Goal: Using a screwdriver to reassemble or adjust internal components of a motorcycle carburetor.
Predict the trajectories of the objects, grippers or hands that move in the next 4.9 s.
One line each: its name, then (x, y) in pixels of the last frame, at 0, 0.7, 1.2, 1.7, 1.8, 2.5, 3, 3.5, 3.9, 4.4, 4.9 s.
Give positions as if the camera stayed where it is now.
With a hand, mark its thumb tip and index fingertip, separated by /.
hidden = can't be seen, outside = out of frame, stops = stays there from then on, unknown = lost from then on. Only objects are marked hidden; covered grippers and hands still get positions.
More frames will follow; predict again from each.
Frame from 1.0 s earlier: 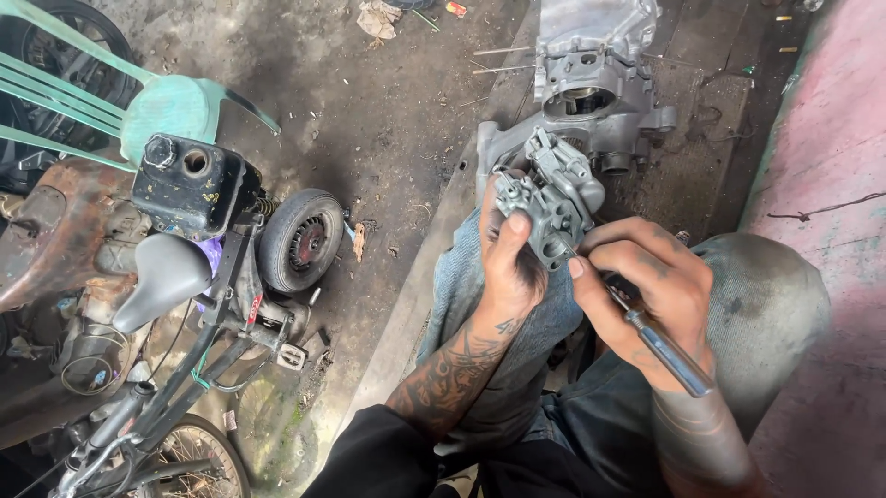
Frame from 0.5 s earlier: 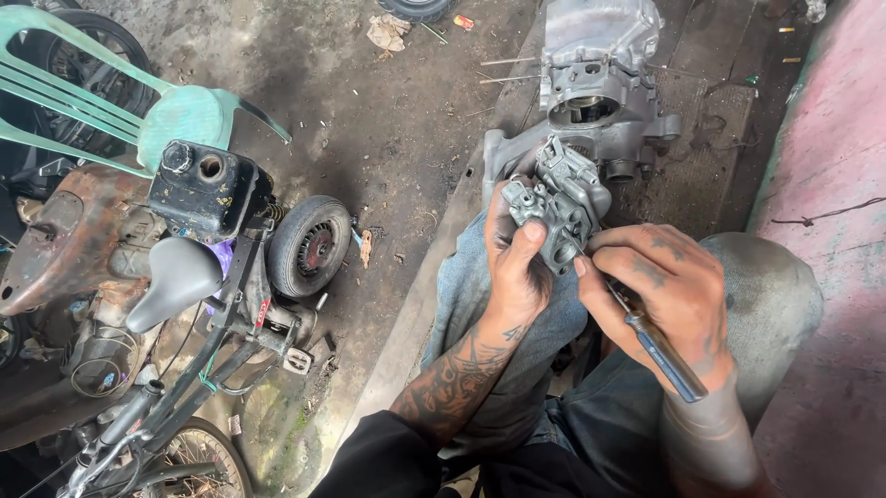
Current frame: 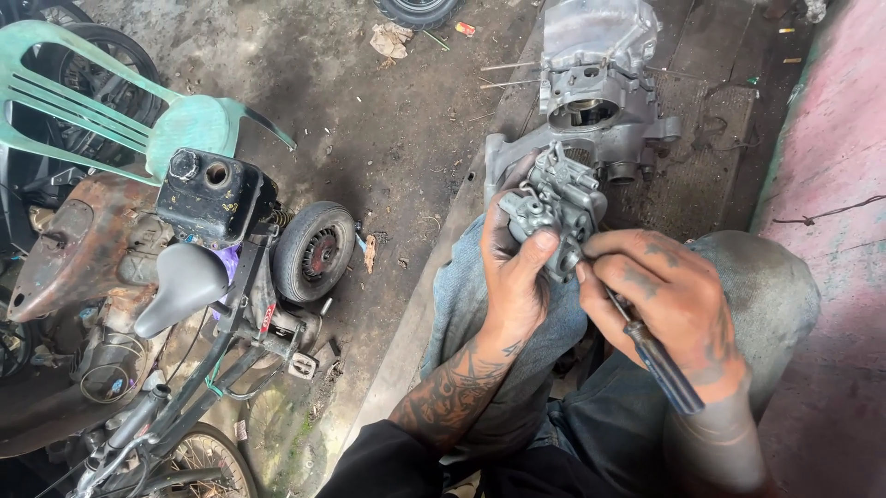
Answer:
dark-handled screwdriver: (638, 332) (657, 316) (681, 310) (683, 301) (692, 296) (680, 302) (679, 299) (688, 294) (700, 299) (644, 321) (652, 319)
left hand: (549, 235)/(529, 164) (551, 231)/(533, 161) (555, 232)/(539, 161) (553, 231)/(536, 161) (556, 231)/(535, 161) (552, 228)/(535, 160) (558, 230)/(538, 160) (550, 227)/(537, 159) (534, 226)/(538, 188) (517, 220)/(506, 154) (532, 223)/(505, 148)
right hand: (581, 264)/(592, 276) (587, 254)/(599, 271) (601, 244)/(626, 278) (595, 247)/(618, 285) (609, 234)/(632, 282) (595, 242)/(617, 276) (597, 234)/(622, 270) (600, 243)/(625, 279) (602, 268)/(621, 299) (572, 278)/(597, 295) (575, 273)/(609, 298)

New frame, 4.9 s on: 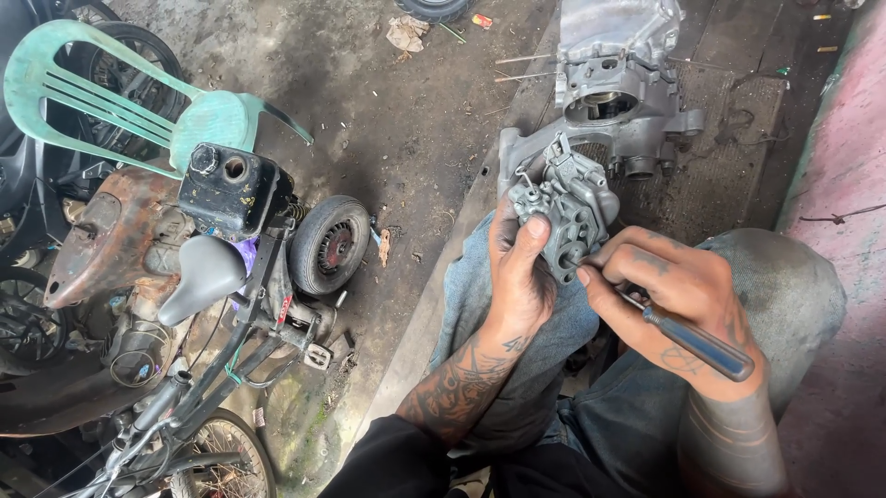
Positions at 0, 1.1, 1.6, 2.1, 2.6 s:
silver metal carburetor: (569, 209) (563, 204) (558, 205) stops
dark-handled screwdriver: (660, 318) (641, 324) (686, 327) (685, 311) (680, 317)
left hand: (539, 219)/(515, 143) (532, 213)/(512, 142) (528, 220)/(514, 144) (518, 209)/(541, 164) (516, 208)/(528, 161)
right hand: (582, 270)/(617, 296) (575, 268)/(602, 284) (593, 283)/(633, 310) (602, 267)/(636, 295) (605, 267)/(637, 299)

